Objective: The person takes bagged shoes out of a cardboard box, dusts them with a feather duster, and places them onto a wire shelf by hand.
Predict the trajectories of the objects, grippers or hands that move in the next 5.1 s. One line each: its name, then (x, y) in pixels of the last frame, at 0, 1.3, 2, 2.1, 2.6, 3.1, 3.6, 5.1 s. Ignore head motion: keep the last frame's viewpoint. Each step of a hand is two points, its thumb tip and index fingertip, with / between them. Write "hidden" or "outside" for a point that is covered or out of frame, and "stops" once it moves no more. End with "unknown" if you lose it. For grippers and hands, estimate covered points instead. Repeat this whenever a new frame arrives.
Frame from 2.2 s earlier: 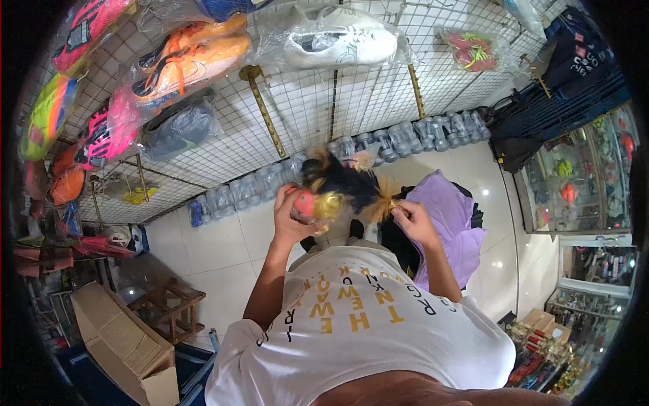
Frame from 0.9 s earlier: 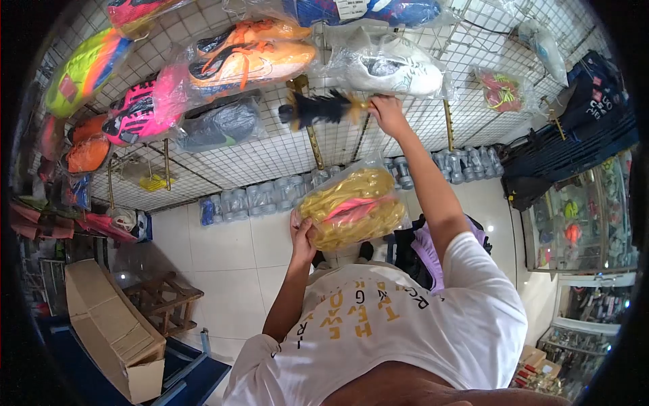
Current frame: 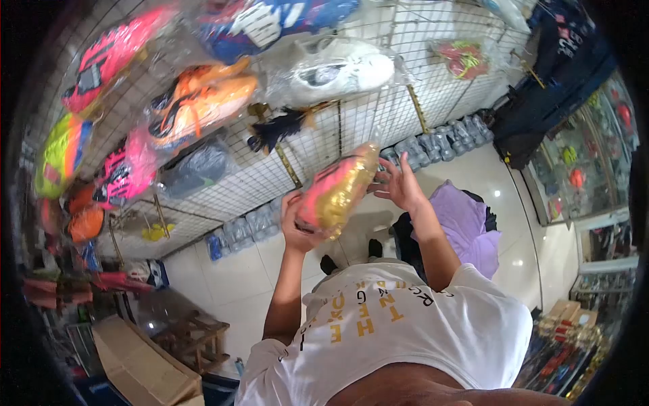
bagged pink cleats with gold soles: (338, 191) (458, 170) outside outside outside outside outside outside
left hand: (336, 225)/(306, 194) (403, 206)/(380, 143) outside outside outside outside (468, 72)/(469, 43) (200, 259)/(200, 251)
right hand: (404, 153)/(376, 164) (513, 184)/(488, 153) (574, 21)/(554, 2) (564, 10)/outside outside (544, 10)/(531, 5) (509, 59)/(505, 51) (231, 247)/(228, 239)

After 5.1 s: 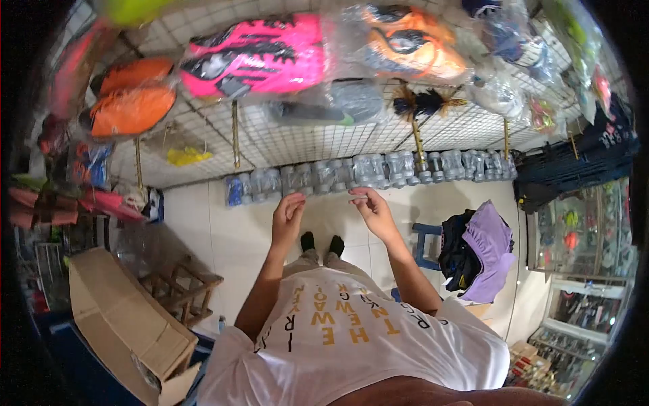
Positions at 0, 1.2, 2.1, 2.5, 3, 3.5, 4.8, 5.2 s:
bagged white cleats with blue ring logo: hidden (73, 330) (108, 321) (111, 318) (92, 331) (52, 278) (246, 226) (321, 213)
left hand: (300, 206)/(301, 196) (79, 299)/(74, 293) (117, 323)/(127, 320) (118, 318)/(128, 326) (106, 341)/(107, 340) (61, 294)/(58, 280) (222, 218)/(231, 207) (280, 199)/(285, 187)
right hand: (358, 202)/(355, 191) (109, 272)/(108, 270) (108, 306)/(105, 301) (115, 310)/(111, 301) (82, 310)/(78, 298) (50, 246)/(53, 242) (301, 217)/(302, 207) (372, 206)/(367, 195)

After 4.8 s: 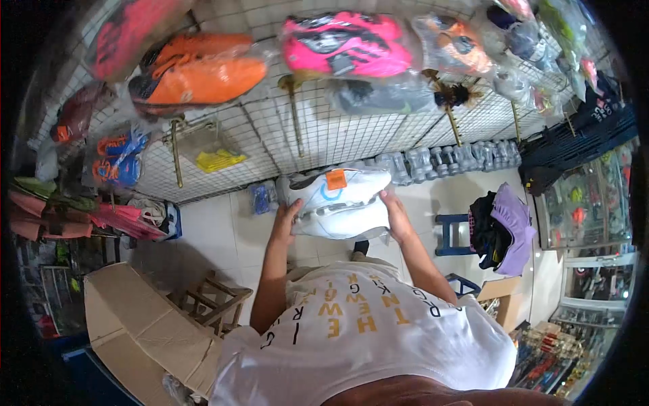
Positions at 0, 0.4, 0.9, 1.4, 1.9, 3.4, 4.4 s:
black and brown feather duster: (454, 95) (454, 95) (454, 95) (456, 96) (514, 136) (524, 150) (508, 161)
bagged white cleats with blue ring logo: (338, 203) (412, 181) (485, 165) (490, 151) (496, 148) (512, 155) (503, 147)
left hand: (299, 203)/(300, 195) (364, 176)/(359, 169) (446, 165)/(442, 162) (458, 160)/(454, 156) (465, 161)/(461, 157) (490, 168)/(477, 157) (474, 161)/(472, 156)
right hand: (383, 193)/(376, 187) (444, 175)/(432, 171) (500, 159)/(488, 154) (479, 99)/(479, 91) (517, 162)/(516, 165) (522, 179)/(520, 183) (508, 189)/(509, 192)

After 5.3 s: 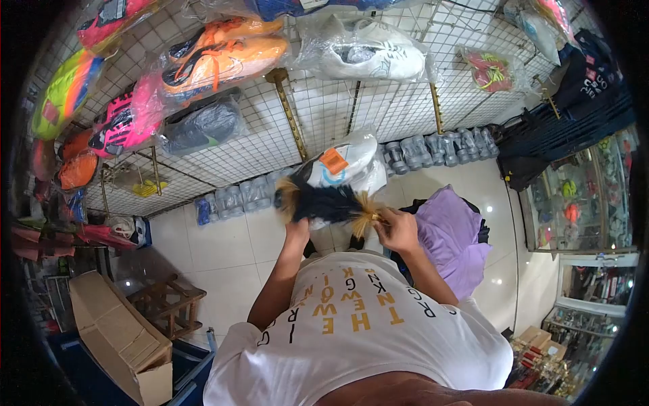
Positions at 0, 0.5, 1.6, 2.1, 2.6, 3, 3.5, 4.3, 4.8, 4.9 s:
black and brown feather duster: (333, 204) (402, 152) (413, 136) (420, 140) (377, 185) (387, 168) (340, 193) (370, 189) (360, 206) (342, 227)
bagged white cleats with blue ring logo: (340, 175) (339, 183) (362, 189) (346, 181) (338, 165) (337, 174) (348, 182) (328, 172) (329, 169) (333, 168)
left hand: (305, 200)/(301, 190) (300, 194)/(305, 188) (318, 200)/(312, 167) (315, 197)/(303, 180) (306, 184)/(316, 178) (311, 193)/(311, 185) (318, 210)/(307, 189) (294, 194)/(305, 184) stops
right hand: (377, 216)/(386, 216) (412, 190)/(415, 195) (412, 171)/(400, 174) (419, 181)/(410, 193) (387, 218)/(390, 217) (384, 215)/(391, 217) (383, 216)/(392, 217) (383, 225)/(392, 226) (381, 231)/(382, 231) (377, 236)/(378, 234)

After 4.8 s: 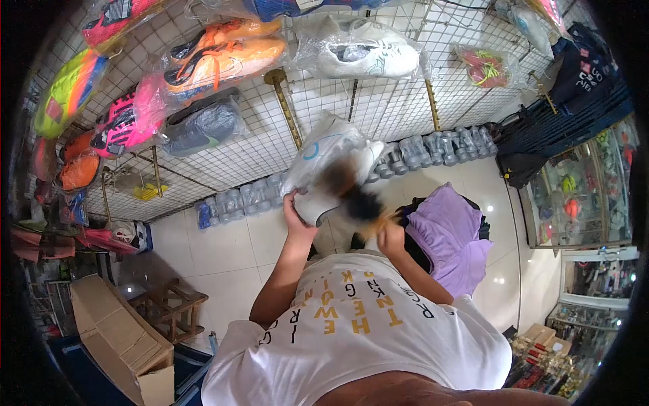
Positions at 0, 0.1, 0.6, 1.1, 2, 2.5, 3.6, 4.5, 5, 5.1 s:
black and brown feather duster: (359, 202) (342, 224) (364, 182) (330, 119) (296, 101) stops
bagged white cleats with blue ring logo: (328, 165) (332, 165) (322, 180) (338, 206) (322, 179) (409, 158) hidden hidden hidden hidden
left hand: (298, 193)/(305, 182) (296, 194)/(307, 185) (297, 197)/(304, 189) (313, 221)/(304, 197) (284, 197)/(288, 184) (346, 164)/(353, 151) unknown
right hand: (381, 227)/(382, 227) (377, 233)/(379, 230) (375, 217)/(383, 220) (372, 143)/(373, 133) (373, 140)/(363, 136) (456, 161)/(441, 143) unknown

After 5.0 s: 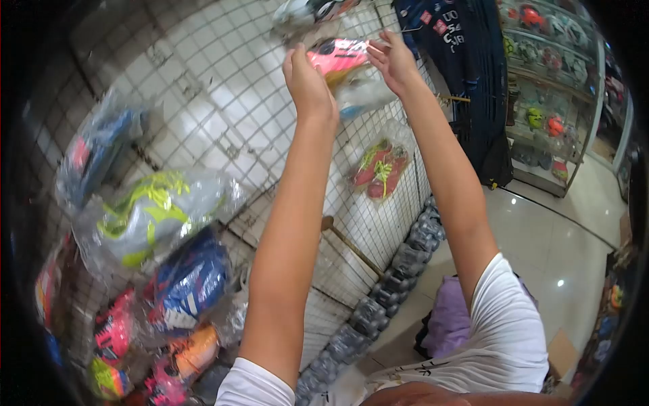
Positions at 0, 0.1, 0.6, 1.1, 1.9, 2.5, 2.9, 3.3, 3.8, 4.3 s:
left hand: (297, 47)/(297, 49) (281, 109)/(288, 97) (261, 389)/(256, 380) outside outside unknown
right hand: (387, 31)/(380, 33) (388, 57)/(376, 55) (313, 323)/(311, 309) (293, 399)/(293, 392) outside unknown

